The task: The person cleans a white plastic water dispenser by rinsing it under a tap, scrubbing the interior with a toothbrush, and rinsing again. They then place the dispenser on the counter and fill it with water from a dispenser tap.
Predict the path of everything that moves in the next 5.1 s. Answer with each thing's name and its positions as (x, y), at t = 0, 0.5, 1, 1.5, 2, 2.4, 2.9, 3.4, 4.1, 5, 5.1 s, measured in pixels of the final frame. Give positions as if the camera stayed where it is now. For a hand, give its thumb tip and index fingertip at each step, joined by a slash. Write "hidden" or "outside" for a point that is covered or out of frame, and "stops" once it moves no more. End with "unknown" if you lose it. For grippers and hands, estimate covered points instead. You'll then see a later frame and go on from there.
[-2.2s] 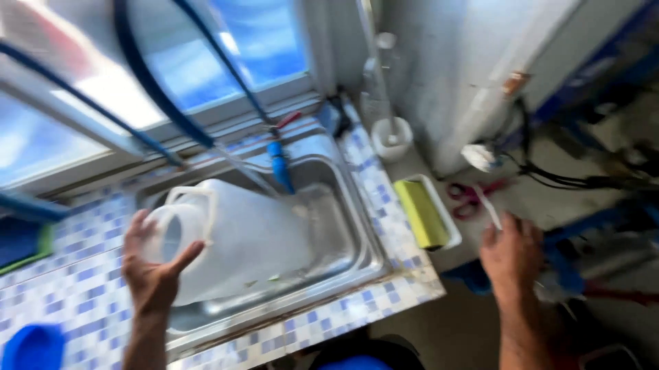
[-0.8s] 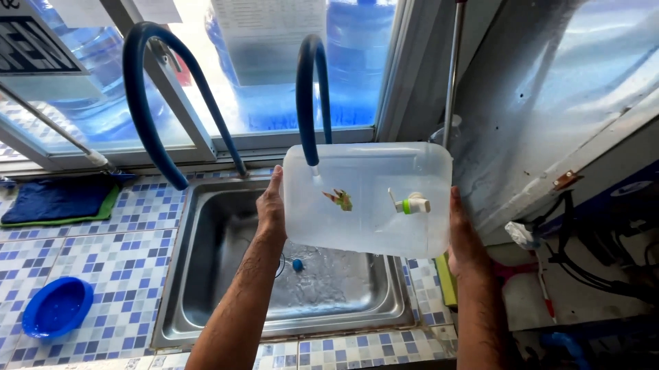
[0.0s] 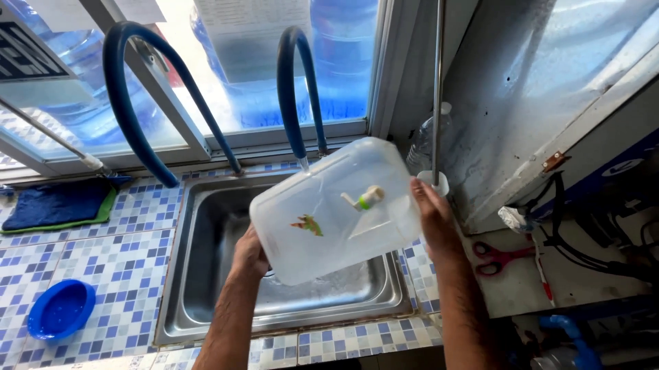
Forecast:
white plastic water dispenser jug: (335, 211) (256, 235) (251, 214) (257, 206) (263, 207) (258, 218) (249, 215) (249, 214) (266, 209) (260, 198) (259, 197)
left hand: (259, 209)/(276, 212) (166, 261)/(189, 271) (186, 267)/(198, 258) (201, 260)/(220, 255) (210, 260)/(240, 269) (206, 271)/(241, 281) (210, 268)/(240, 280) (216, 270)/(239, 280) (216, 263)/(246, 277) (226, 245)/(250, 261) (224, 245)/(249, 261)
right hand: (413, 177)/(410, 177) (341, 202)/(334, 195) (287, 213)/(291, 190) (296, 225)/(306, 220) (300, 225)/(324, 202) (292, 227)/(313, 204) (276, 250)/(277, 217) (287, 227)/(294, 212) (304, 218)/(315, 194) (299, 206)/(313, 181) (301, 205)/(310, 183)

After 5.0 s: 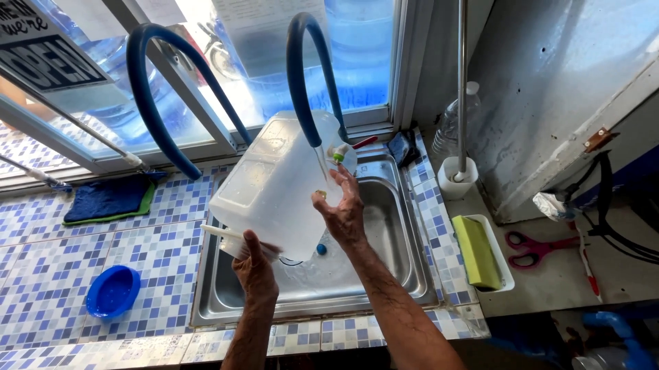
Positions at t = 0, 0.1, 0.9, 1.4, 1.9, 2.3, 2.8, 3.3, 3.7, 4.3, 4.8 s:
left hand: (249, 233)/(273, 249) (248, 233)/(272, 249) (248, 236)/(274, 252) (258, 238)/(282, 253) stops
right hand: (318, 195)/(332, 170) (320, 194)/(330, 171) (329, 194)/(328, 172) stops

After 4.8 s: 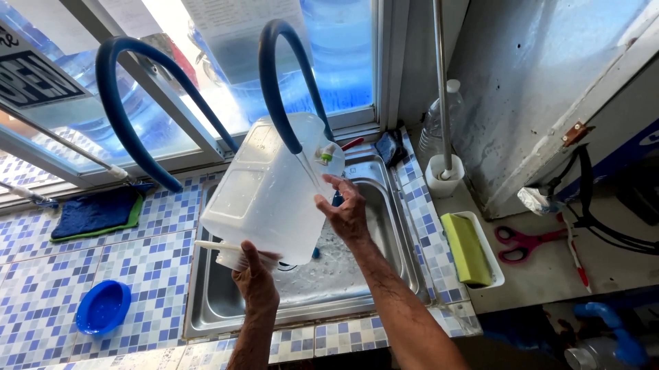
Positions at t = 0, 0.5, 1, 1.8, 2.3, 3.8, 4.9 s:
white plastic water dispenser jug: (271, 190) (271, 189) (272, 190) (273, 189) (266, 219) (285, 223) (240, 225)
left hand: (246, 245)/(273, 257) (248, 243)/(278, 258) (247, 243)/(275, 258) (246, 246)/(270, 257) (190, 266)/(207, 244) (211, 223)/(242, 225) (173, 249)/(171, 255)
right hand: (319, 199)/(325, 177) (322, 196)/(326, 176) (321, 197)/(326, 176) (319, 200)/(327, 178) (362, 186)/(355, 190) (330, 186)/(325, 175) (293, 221)/(302, 175)

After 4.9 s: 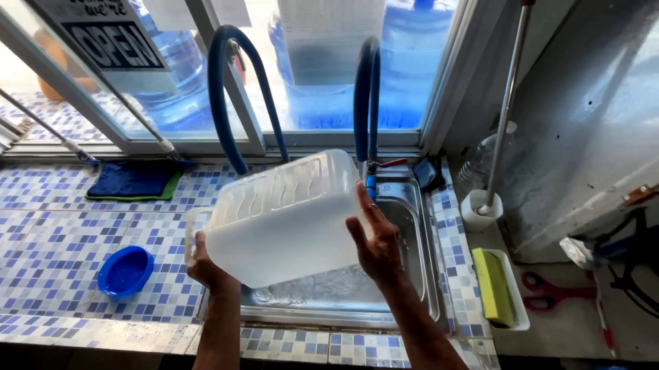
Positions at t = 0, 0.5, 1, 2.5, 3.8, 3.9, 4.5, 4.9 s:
white plastic water dispenser jug: (285, 218) (292, 228) (314, 242) (370, 193) (332, 221) (327, 220) (326, 225) (334, 220)
left hand: (212, 228)/(207, 233) (210, 230)/(206, 231) (318, 210)/(293, 241) (284, 181)/(292, 192) (271, 237)/(280, 249) (273, 241)/(287, 253) (286, 221)/(307, 237) (339, 202)/(319, 183)
right hand: (349, 224)/(359, 182) (386, 202)/(368, 211) (359, 212)/(354, 205) (456, 175)/(435, 177) (364, 193)/(382, 180) (345, 192)/(363, 182) (337, 207)/(359, 188) (366, 197)/(363, 191)

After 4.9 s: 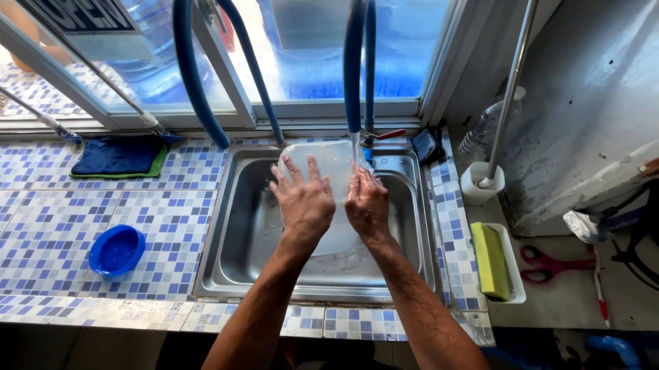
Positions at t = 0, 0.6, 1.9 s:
left hand: (326, 177)/(305, 157) (345, 145)/(312, 131) (356, 160)/(354, 135)
right hand: (354, 171)/(352, 164) (370, 172)/(358, 176) (390, 161)/(392, 131)

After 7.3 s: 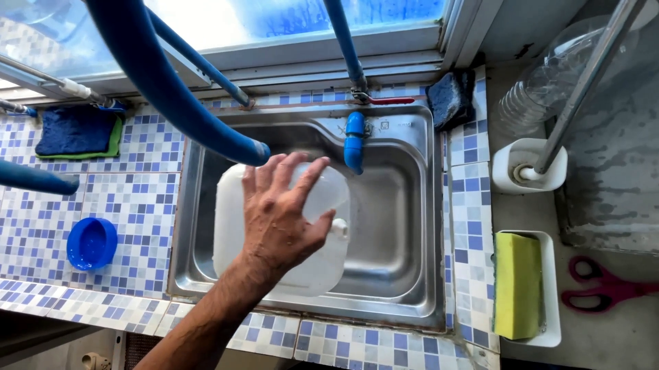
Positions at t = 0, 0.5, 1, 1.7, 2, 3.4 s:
white plastic water dispenser jug: (281, 228) (271, 211) (261, 204) (300, 225) (309, 239) (286, 250)
left hand: (327, 216)/(327, 162) (309, 192)/(299, 139) (181, 224)/(170, 176) (217, 307)/(177, 196) (230, 326)/(182, 216) (215, 360)/(139, 248)

